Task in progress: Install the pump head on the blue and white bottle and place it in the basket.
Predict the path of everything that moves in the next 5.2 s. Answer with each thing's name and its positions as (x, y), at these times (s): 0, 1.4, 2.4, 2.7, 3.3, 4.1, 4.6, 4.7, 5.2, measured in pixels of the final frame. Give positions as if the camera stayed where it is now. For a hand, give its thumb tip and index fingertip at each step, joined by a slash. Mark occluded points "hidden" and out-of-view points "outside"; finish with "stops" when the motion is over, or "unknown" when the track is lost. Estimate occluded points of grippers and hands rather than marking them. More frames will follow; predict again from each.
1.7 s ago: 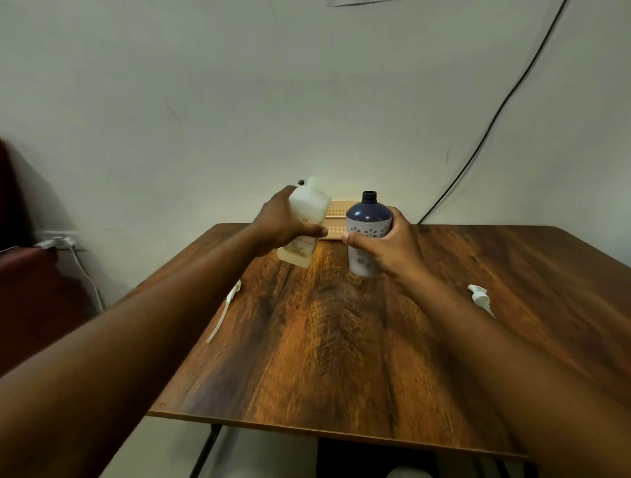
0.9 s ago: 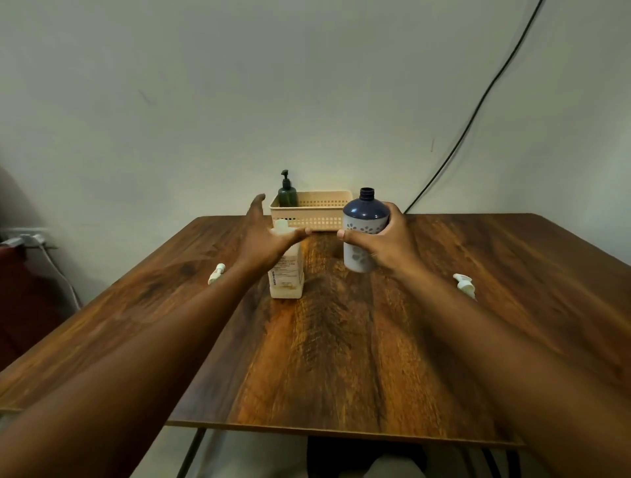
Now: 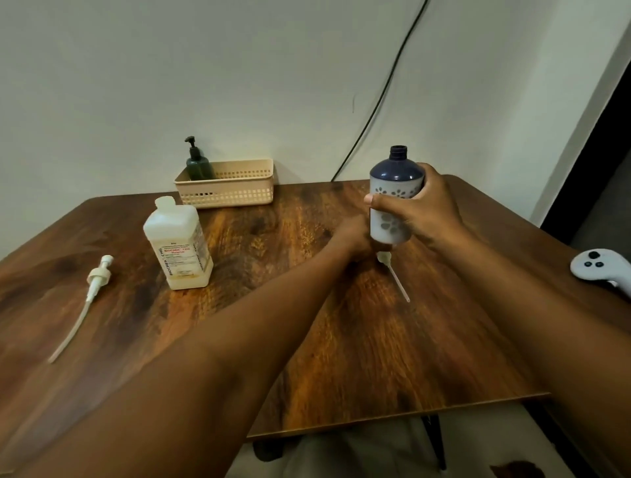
blue and white bottle: (394, 198) (202, 192) (198, 183) (197, 187) (204, 187) (197, 187) (200, 187) (201, 186) (195, 185)
white pump head with straight tube: (385, 258) outside (103, 58) (115, 75) (143, 100) (148, 98) (159, 105) (158, 105) (155, 102)
left hand: (394, 243)/(383, 226) outside (167, 71)/(150, 37) (173, 89)/(154, 54) (182, 114)/(158, 60) (189, 127)/(146, 43) (182, 126)/(145, 41) (179, 125)/(156, 48) (173, 118)/(185, 105)
right hand: (368, 197)/(399, 166) (162, 194)/(200, 156) (158, 180)/(201, 142) (156, 186)/(199, 147) (164, 184)/(207, 146) (156, 182)/(199, 143) (159, 183)/(203, 143) (159, 180)/(203, 141) (152, 179)/(195, 139)

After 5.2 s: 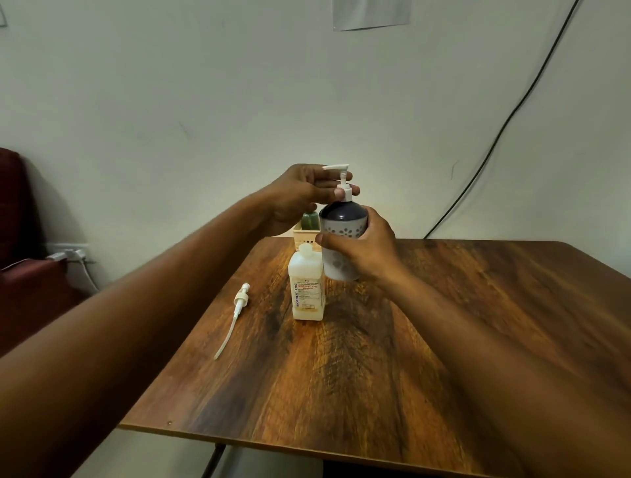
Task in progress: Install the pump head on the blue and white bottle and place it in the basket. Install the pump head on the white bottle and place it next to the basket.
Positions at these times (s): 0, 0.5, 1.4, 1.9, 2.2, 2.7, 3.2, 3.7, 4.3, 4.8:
blue and white bottle: (343, 239) (342, 242) (358, 221) (343, 203) (334, 206) (326, 218) stops
white pump head with straight tube: (343, 187) (341, 189) (357, 169) (341, 172) (332, 181) (325, 199) (325, 203) stops
left hand: (341, 194)/(346, 184) (340, 194)/(343, 197) (320, 167)/(312, 157) (319, 186)/(311, 172) (317, 195)/(309, 183) (309, 200)/(302, 190) (304, 205)/(297, 196) (296, 200)/(287, 189) (278, 226)/(270, 214) (260, 284)/(239, 276)
right hand: (319, 234)/(346, 207) (320, 237)/(343, 209) (337, 213)/(359, 189) (327, 198)/(346, 183) (322, 205)/(337, 190) (316, 221)/(329, 208) (316, 225)/(332, 211) (310, 207)/(330, 194) (306, 232)/(321, 220) (298, 288)/(314, 255)

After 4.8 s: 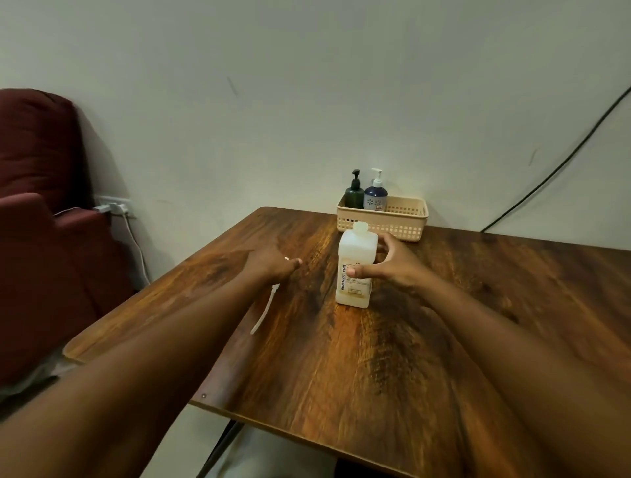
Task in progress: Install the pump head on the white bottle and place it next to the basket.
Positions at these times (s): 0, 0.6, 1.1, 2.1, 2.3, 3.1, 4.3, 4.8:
white translucent rectangular bottle: (356, 267) (350, 261) (336, 276) (340, 263) (346, 259) (349, 253) (355, 249) (358, 246)
white pump head with long curved tube: (277, 282) (279, 251) (278, 108) (342, 174) (349, 178) (355, 174) (367, 172) (372, 170)
left hand: (302, 260)/(279, 248) (289, 243)/(281, 243) (282, 95)/(271, 102) (347, 169)/(340, 167) (354, 181)/(347, 179) (371, 183)/(344, 159) (357, 175)/(363, 169) (368, 175)/(377, 170)
right hand: (349, 270)/(366, 235) (336, 261)/(355, 231) (315, 279)/(340, 242) (319, 257)/(348, 225) (328, 254)/(355, 222) (332, 246)/(358, 212) (340, 241)/(364, 212) (344, 238)/(367, 208)

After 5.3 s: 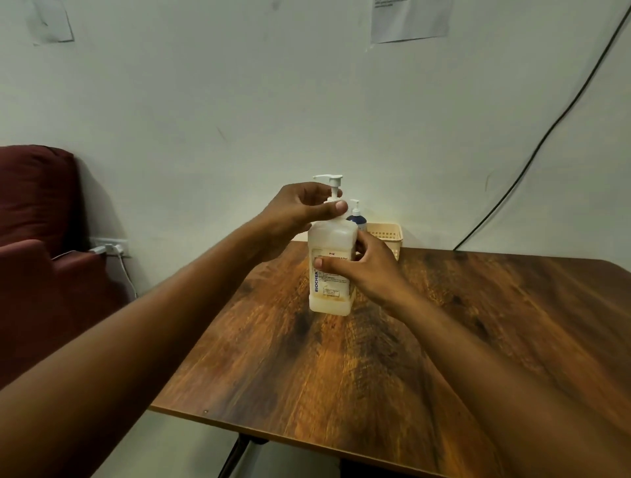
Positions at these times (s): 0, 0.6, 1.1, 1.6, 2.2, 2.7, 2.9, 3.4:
white translucent rectangular bottle: (332, 266) (333, 267) (338, 269) (346, 271) (413, 248) (442, 229) (441, 232) (436, 232)
white pump head with long curved tube: (335, 200) (333, 200) (337, 202) (345, 203) (420, 196) (447, 195) (444, 202) (441, 207)
left hand: (343, 208)/(339, 203) (349, 208)/(331, 210) (344, 213)/(342, 210) (352, 210)/(353, 210) (384, 208)/(368, 181) (413, 222)/(401, 196) (420, 234)/(411, 205) (415, 238)/(408, 213)
right hand: (317, 259)/(334, 234) (319, 259)/(337, 234) (323, 261)/(338, 236) (334, 265)/(345, 239) (401, 240)/(416, 224) (433, 229)/(447, 212) (431, 232)/(445, 217) (429, 232)/(444, 218)

